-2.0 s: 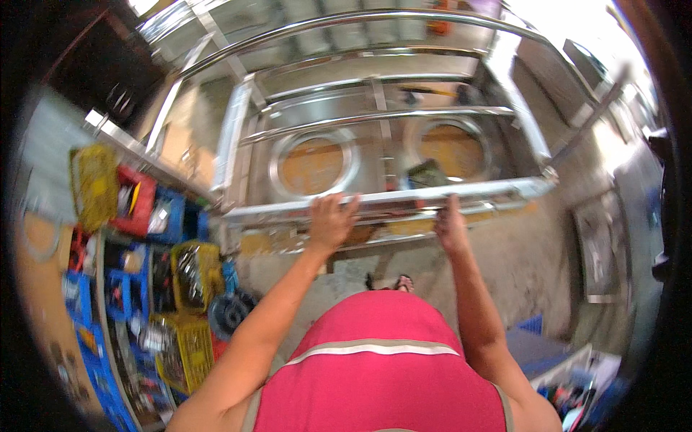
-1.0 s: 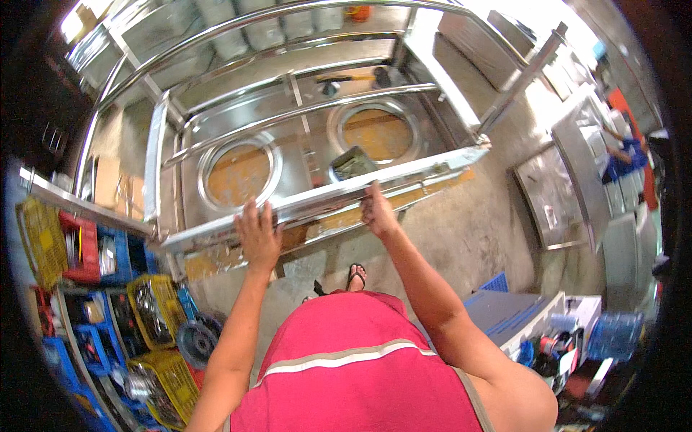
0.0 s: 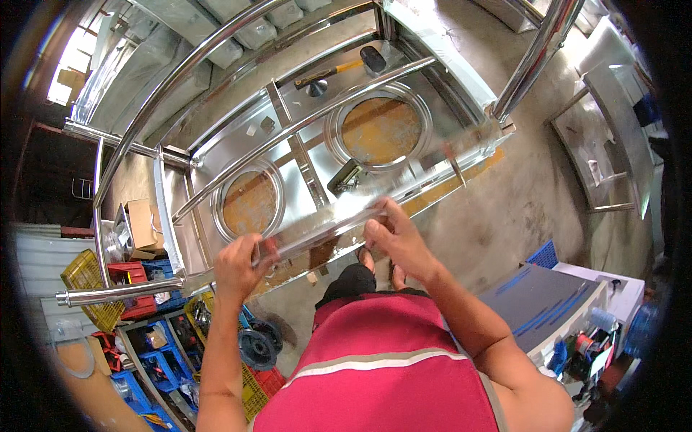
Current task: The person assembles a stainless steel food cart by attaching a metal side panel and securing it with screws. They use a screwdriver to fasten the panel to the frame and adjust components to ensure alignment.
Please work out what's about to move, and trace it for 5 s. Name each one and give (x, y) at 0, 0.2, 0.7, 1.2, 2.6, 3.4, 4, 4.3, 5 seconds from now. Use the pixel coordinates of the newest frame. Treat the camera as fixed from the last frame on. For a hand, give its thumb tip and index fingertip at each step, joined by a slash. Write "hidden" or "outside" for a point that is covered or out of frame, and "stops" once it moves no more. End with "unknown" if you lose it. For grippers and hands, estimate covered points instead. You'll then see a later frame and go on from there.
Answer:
long steel bar with studs: (330, 225) (303, 174) (312, 173) (325, 163) stops
small metal bracket: hidden hidden hidden hidden (418, 196) (432, 210) (427, 218) (430, 222) (443, 222)
left hand: (279, 256)/(258, 241) (276, 212)/(260, 205) (286, 201)/(274, 198) (358, 193)/(357, 190) (408, 209)/(415, 179) (316, 154)/(314, 148) (356, 191)/(357, 192) (353, 190)/(354, 191) (351, 185)/(346, 188)
right hand: (371, 220)/(366, 221) (403, 213)/(398, 210) (432, 244)/(427, 246) (447, 222)/(443, 224) (427, 201)/(420, 195) (437, 218)/(433, 209) (433, 225)/(429, 216) (437, 230)/(433, 221) (448, 230)/(444, 220)

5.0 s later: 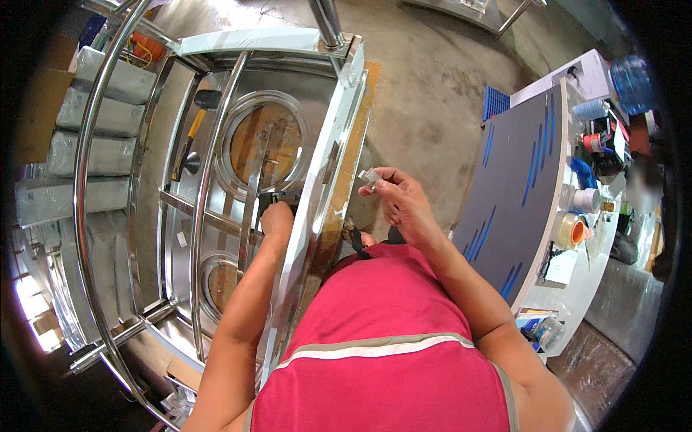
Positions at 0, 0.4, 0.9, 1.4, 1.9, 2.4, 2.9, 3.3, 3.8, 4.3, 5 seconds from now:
long steel bar with studs: (252, 197) (252, 197) (252, 197) (252, 197) (252, 214) (241, 208) (263, 206) (315, 214) (340, 226) (369, 228) (367, 222)
small metal bracket: (370, 177) (387, 156) (360, 135) (346, 143) (358, 160) (359, 159) (377, 126) (373, 125) (386, 134) (399, 131) (385, 126)
left hand: (284, 210)/(284, 215) (280, 211)/(276, 214) (239, 210)/(243, 207) (260, 198)/(252, 203) (259, 239)/(243, 234) (244, 241)/(231, 242) (257, 267)/(237, 257) (305, 293)/(284, 284) (328, 316)/(307, 315) (355, 327)/(335, 328) (356, 319)/(335, 321)
right hand: (379, 181)/(371, 174) (396, 160)/(386, 156) (370, 132)/(359, 129) (356, 145)/(348, 139) (366, 163)/(360, 154) (369, 162)/(363, 152) (385, 128)/(377, 123) (382, 124)/(372, 110) (395, 138)/(366, 119) (414, 140)/(386, 131) (398, 129)/(379, 128)

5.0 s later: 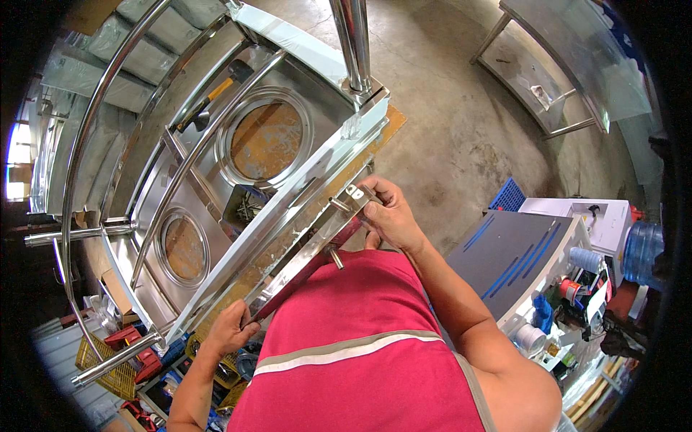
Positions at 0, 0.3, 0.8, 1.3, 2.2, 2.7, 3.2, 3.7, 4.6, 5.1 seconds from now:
long steel bar with studs: (292, 268) (273, 254) (254, 268) (259, 254) (262, 239) (259, 240) (259, 236) (262, 234) (268, 229) (260, 233)
small metal bracket: (356, 193) (337, 180) hidden hidden (331, 166) stops
left hand: (259, 328)/(243, 320) (257, 306)/(239, 302) (252, 280)/(245, 280) (246, 265)/(238, 255) (236, 275)/(237, 260) (235, 273)/(237, 259) (235, 273)/(235, 262) (226, 271)/(231, 256) (304, 164)/(310, 154) (311, 171)/(311, 142)
right hand: (363, 204)/(352, 191) (343, 182)/(340, 178) (352, 164)/(347, 168) (366, 144)/(357, 148) (333, 167)/(333, 174) (331, 167)/(332, 171) (330, 166)/(331, 172) (328, 167)/(330, 177) (330, 169)/(332, 176) (320, 175)/(322, 170)

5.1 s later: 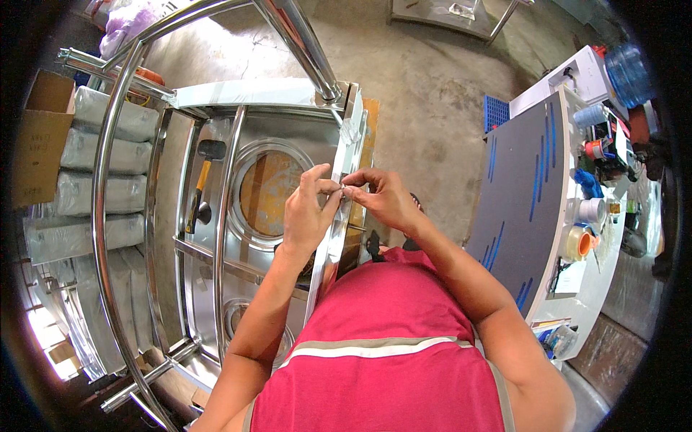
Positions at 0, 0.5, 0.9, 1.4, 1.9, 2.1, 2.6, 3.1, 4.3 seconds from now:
long steel bar with studs: (327, 272) (339, 237) stops
long steel bolt: (342, 188) (355, 181) (349, 181) (349, 181) (348, 181) (348, 181) (348, 182) (348, 184) hidden
left hand: (338, 191)/(323, 166) (349, 257)/(328, 202) (341, 255)/(338, 208) stops

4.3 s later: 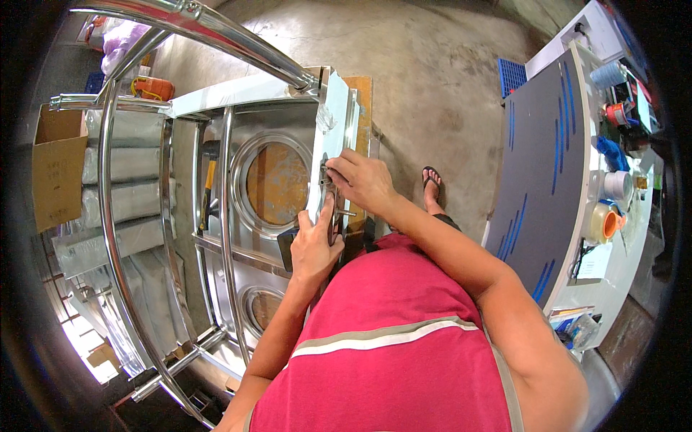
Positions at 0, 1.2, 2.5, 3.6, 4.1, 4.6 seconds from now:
long steel bar with studs: (333, 227) (337, 211) stops
right hand: (330, 175)/(331, 165) (361, 169)/(365, 162) (360, 172)/(363, 162) (361, 170)/(364, 166) (362, 164)/(361, 163) (363, 165)/(366, 163)

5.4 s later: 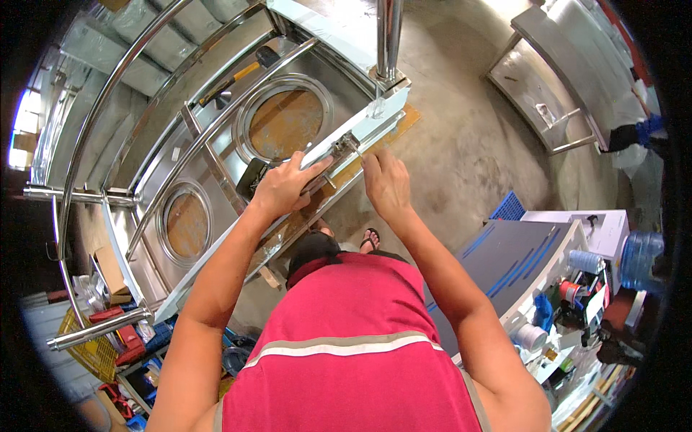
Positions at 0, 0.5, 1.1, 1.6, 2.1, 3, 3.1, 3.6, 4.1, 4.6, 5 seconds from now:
long steel bar with studs: (308, 186) (307, 183) (307, 183) (308, 183) (308, 182) (314, 174) stops
left hand: (303, 198)/(330, 159) (305, 191)/(330, 156) stops
right hand: (368, 165)/(369, 159) (366, 152)/(364, 150) (363, 157)/(367, 150) (369, 161)/(373, 158) (364, 160)/(366, 155) (369, 163)/(366, 165) (372, 162)/(370, 157) (378, 156)/(375, 155) (382, 154)/(382, 154) (376, 155)/(374, 156) (374, 159)/(373, 157)

